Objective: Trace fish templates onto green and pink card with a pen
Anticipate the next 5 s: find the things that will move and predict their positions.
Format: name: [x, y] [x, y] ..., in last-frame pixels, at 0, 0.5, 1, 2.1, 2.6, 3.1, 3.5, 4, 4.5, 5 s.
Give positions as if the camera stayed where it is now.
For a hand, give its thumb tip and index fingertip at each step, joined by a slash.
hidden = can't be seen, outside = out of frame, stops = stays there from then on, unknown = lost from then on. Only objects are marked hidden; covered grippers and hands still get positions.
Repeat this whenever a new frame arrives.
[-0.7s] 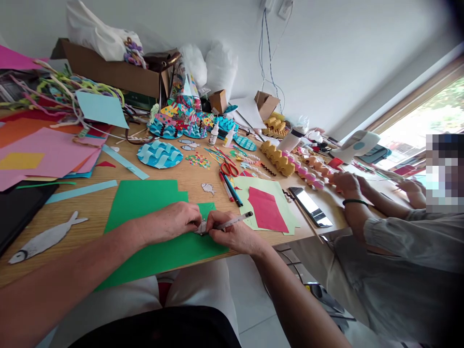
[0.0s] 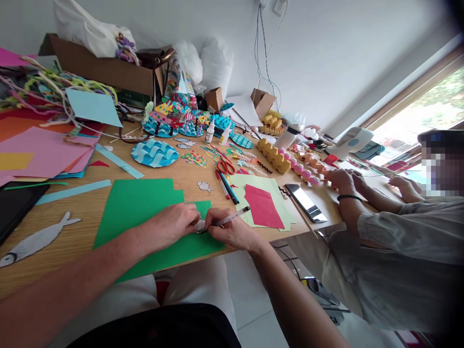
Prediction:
clear pen with black tip: [228, 218] [227, 218] [227, 220] [226, 220] [227, 220] [231, 217] [231, 216] [232, 217] [233, 218] [238, 219]
left hand: [197, 225]/[191, 231] [197, 226]/[192, 231] [196, 226]/[192, 231] [199, 226]/[194, 232] [197, 226]/[195, 231] [197, 226]/[194, 231] [198, 227]/[197, 233] [199, 227]/[205, 230] [200, 227]/[207, 230] [199, 227]/[209, 228]
right hand: [212, 231]/[208, 232] [211, 231]/[208, 232] [210, 231]/[206, 231] [210, 231]/[206, 232] [210, 230]/[207, 231] [217, 226]/[215, 226] [217, 225]/[215, 225] [218, 226]/[216, 224] [218, 227]/[217, 225] [223, 227]/[221, 227]

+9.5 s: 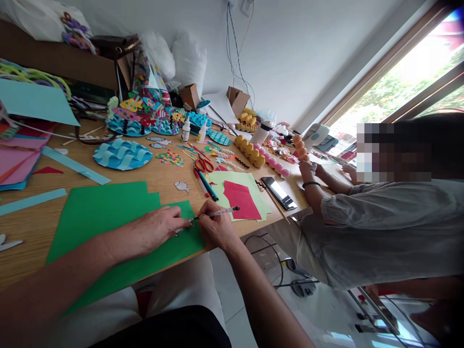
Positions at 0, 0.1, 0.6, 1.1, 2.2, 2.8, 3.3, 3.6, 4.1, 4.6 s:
clear pen with black tip: [217, 214] [217, 214] [214, 215] [217, 213] [210, 213] [204, 213] stops
left hand: [178, 228]/[190, 230] [178, 229]/[189, 230] [179, 229]/[189, 232] [177, 229]/[190, 230] [173, 229]/[183, 235] [168, 233]/[183, 231] [165, 234]/[182, 232] stops
right hand: [203, 218]/[202, 218] [203, 218]/[202, 218] [201, 218]/[199, 218] [203, 218]/[202, 218] [196, 219]/[195, 219] [191, 219]/[189, 220] stops

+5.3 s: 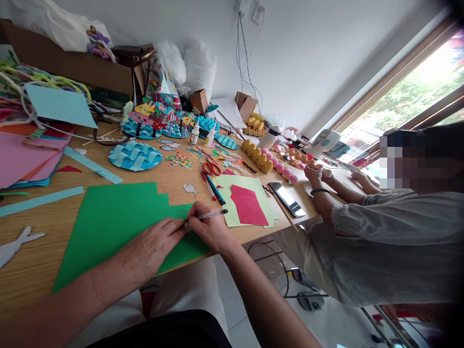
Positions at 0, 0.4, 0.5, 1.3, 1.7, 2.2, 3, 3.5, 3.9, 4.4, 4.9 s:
clear pen with black tip: [207, 216] [209, 214] [208, 214] [202, 215] [200, 216] [193, 215] [203, 229] [204, 227] [206, 212] [201, 213] [195, 213]
left hand: [171, 240]/[192, 234] [169, 240]/[191, 232] [168, 241]/[191, 233] [163, 247]/[187, 237] [161, 247]/[186, 238] [164, 248]/[186, 239] [162, 273]/[193, 251] [167, 252]/[186, 232] [163, 252]/[185, 232] [165, 252]/[187, 231] [164, 253]/[187, 236]
right hand: [192, 221]/[191, 222] [196, 220]/[194, 220] [194, 220]/[193, 221] [188, 223]/[187, 223] [186, 223]/[184, 224] [178, 224]/[177, 224] [186, 221]/[182, 221] [185, 220]/[183, 222] [189, 219]/[187, 219] [186, 222]/[182, 223] [181, 222]/[178, 225]

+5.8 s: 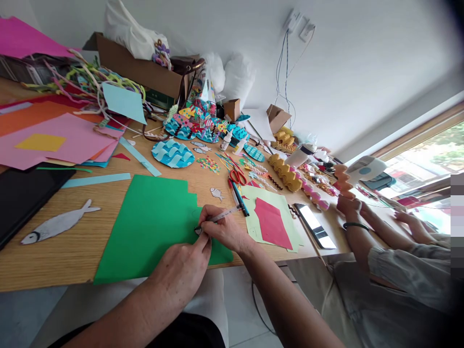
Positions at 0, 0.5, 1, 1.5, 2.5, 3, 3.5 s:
clear pen with black tip: [219, 217] [234, 219] [237, 243] [238, 242] [247, 238] [251, 251] [242, 251]
small striped paper fish template: [203, 231] [207, 231] [216, 232] [216, 231] hidden hidden hidden
left hand: [190, 252]/[208, 239] [189, 251]/[209, 236] [194, 245]/[209, 239] [202, 229]/[207, 229] unknown
right hand: [205, 227]/[201, 228] [214, 215]/[211, 217] [224, 236]/[218, 224] [226, 235]/[223, 223] [232, 229]/[232, 220] [238, 235]/[237, 226] [232, 233]/[226, 229]

